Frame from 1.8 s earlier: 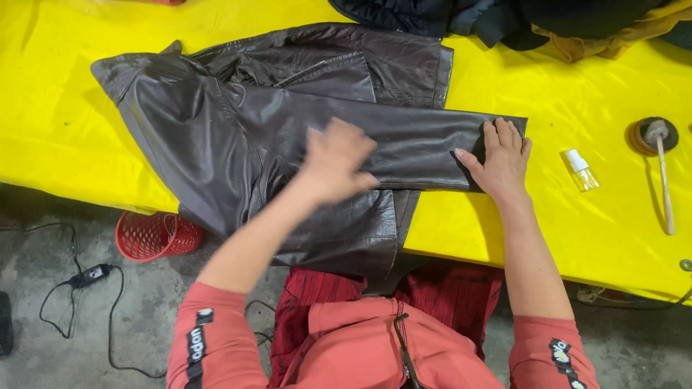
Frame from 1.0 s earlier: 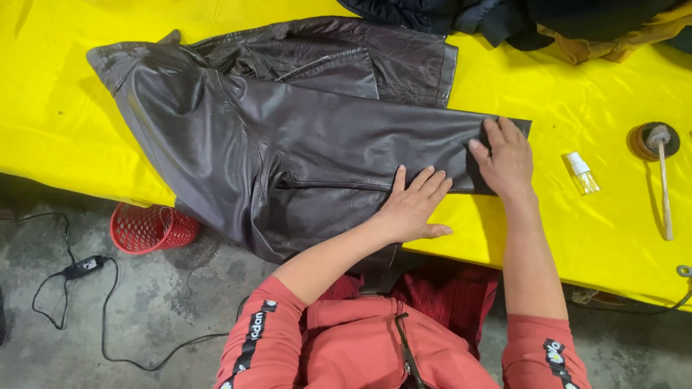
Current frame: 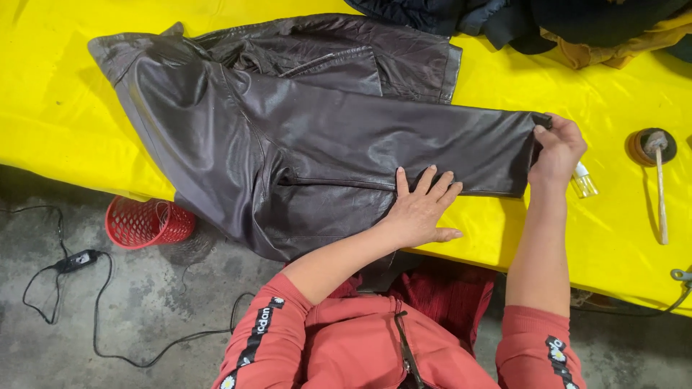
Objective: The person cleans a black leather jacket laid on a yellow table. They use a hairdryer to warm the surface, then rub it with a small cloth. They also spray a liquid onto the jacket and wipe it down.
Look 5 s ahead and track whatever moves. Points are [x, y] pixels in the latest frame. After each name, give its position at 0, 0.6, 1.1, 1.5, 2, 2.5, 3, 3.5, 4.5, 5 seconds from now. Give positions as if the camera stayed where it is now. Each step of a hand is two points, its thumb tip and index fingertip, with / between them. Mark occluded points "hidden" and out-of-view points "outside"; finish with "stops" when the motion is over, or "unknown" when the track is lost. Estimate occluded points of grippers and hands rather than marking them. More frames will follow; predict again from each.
wooden stick with cloth-wrapped tip: [660, 184] [660, 184] [660, 184] [660, 184] [660, 184] [660, 184] [660, 184] [660, 184] [663, 176] [669, 173]
right hand: [534, 129]/[544, 119] [471, 144]/[486, 121] [402, 134]/[403, 117] [463, 158]/[470, 134] [477, 182]/[480, 159] [488, 160]/[508, 139] [479, 161]/[506, 140] [477, 135]/[506, 119] [657, 175]/[670, 145] [670, 162]/[655, 143]

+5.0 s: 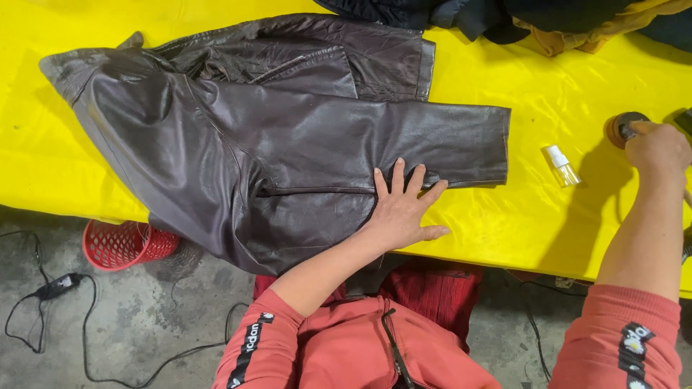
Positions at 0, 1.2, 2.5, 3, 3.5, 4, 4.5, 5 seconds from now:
wooden stick with cloth-wrapped tip: [647, 153] [531, 207] [533, 145] [566, 186] [481, 193] [480, 203] [459, 196] [455, 183]
left hand: [447, 230]/[444, 182] [448, 224]/[448, 187] [446, 226]/[446, 187] [448, 226]/[448, 188] [441, 222]/[439, 194] [430, 215]/[422, 201] [432, 254]/[425, 206] [428, 255]/[428, 206]
right hand: [647, 143]/[632, 125] [494, 196]/[476, 185] [520, 129]/[503, 112] [532, 173]/[508, 165] [458, 182]/[439, 173] [459, 193]/[437, 178] [439, 195]/[423, 175] [437, 175]/[413, 169]

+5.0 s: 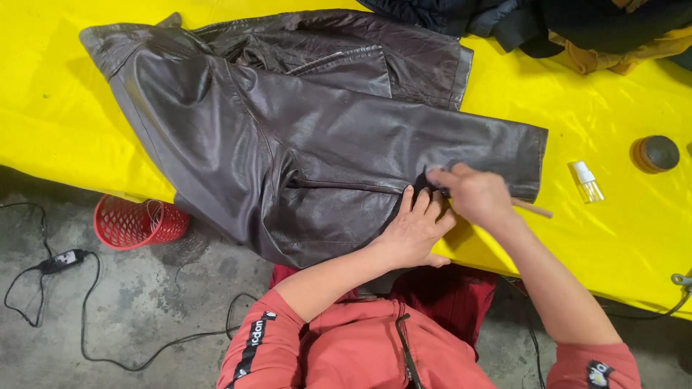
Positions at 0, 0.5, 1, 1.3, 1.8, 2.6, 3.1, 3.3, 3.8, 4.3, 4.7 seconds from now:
wooden stick with cloth-wrapped tip: [482, 192] [466, 174] [448, 169] [459, 151] [567, 168] [525, 218] [534, 219] [570, 201] [554, 171] [551, 168] [578, 212]
left hand: [445, 261]/[449, 213] [443, 259]/[446, 213] [443, 261]/[447, 213] [443, 260]/[446, 212] [446, 264]/[447, 212] [446, 265]/[449, 196] [437, 262]/[457, 197] stops
right hand: [459, 184]/[436, 176] [444, 164]/[426, 156] [425, 160]/[410, 155] [440, 140]/[425, 127] [551, 147]/[534, 131] [503, 206]/[484, 184] [516, 202]/[496, 186] [546, 180]/[529, 160] [536, 155]/[518, 132] [537, 152]/[521, 137] [542, 196]/[515, 190]

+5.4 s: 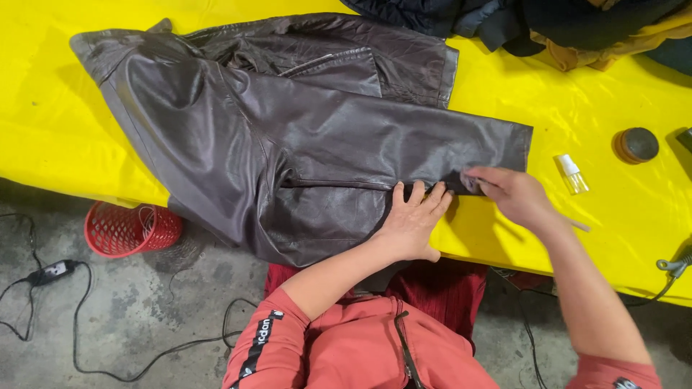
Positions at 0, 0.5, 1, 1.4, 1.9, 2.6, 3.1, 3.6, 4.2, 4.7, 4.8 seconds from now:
wooden stick with cloth-wrapped tip: [517, 200] [503, 178] [466, 165] [484, 139] [457, 135] [545, 201] [531, 167] [533, 163] [503, 171] [482, 149] [511, 155]
left hand: [434, 256]/[448, 194] [432, 251]/[442, 201] [433, 248]/[442, 201] [431, 248]/[439, 202] [421, 255]/[433, 206] [392, 250]/[377, 185] stops
right hand: [484, 187]/[465, 174] [478, 167]/[463, 153] [445, 156]/[428, 148] [456, 122]/[447, 114] [431, 117]/[419, 108] [524, 179]/[510, 155] [517, 142]/[508, 121] [516, 142]/[512, 124] [486, 157]/[474, 135] [465, 130]/[458, 118] [494, 137]/[487, 119]

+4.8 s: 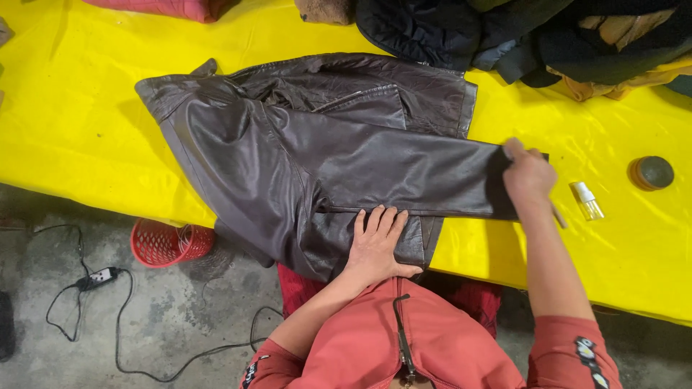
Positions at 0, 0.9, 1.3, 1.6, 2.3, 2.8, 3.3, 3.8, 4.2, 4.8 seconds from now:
wooden stick with cloth-wrapped tip: [532, 180] [573, 236] [547, 204] [492, 217] [492, 190] [528, 192] [550, 200] [539, 208] [540, 210] [559, 216]
left hand: [415, 273]/[404, 214] [417, 273]/[404, 214] [416, 272]/[405, 214] [416, 272]/[406, 214] [417, 273]/[406, 214] [418, 272]/[406, 214] [416, 274]/[408, 214] [446, 281]/[446, 217] [495, 284]/[503, 228] [495, 283]/[502, 228]
right hand: [515, 163]/[508, 145] [550, 214]/[534, 197] [529, 186]/[517, 170] [477, 206]/[460, 194] [474, 178]/[460, 160] [513, 177]/[499, 161] [546, 182]/[543, 162] [535, 188]/[531, 170] [537, 185]/[530, 169] [545, 195]/[534, 180]

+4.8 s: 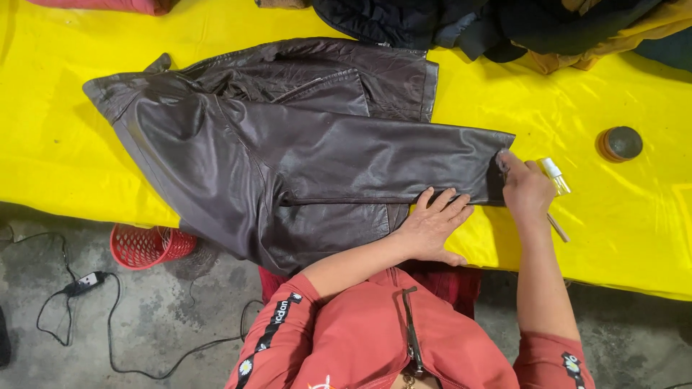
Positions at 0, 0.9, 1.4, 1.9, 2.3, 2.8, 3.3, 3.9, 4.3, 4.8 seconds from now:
wooden stick with cloth-wrapped tip: [530, 193] [490, 187] [474, 180] [524, 226] [527, 192] [514, 185] [490, 187] [488, 161] [515, 186] [525, 169]
right hand: [515, 173]/[504, 157] [473, 175]/[456, 164] [457, 166]/[440, 156] [495, 207]/[480, 196] [507, 171]/[495, 158] [491, 168]/[476, 157] [468, 172]/[452, 165] [466, 145]/[453, 133] [492, 168]/[480, 157] [508, 147]/[497, 132]

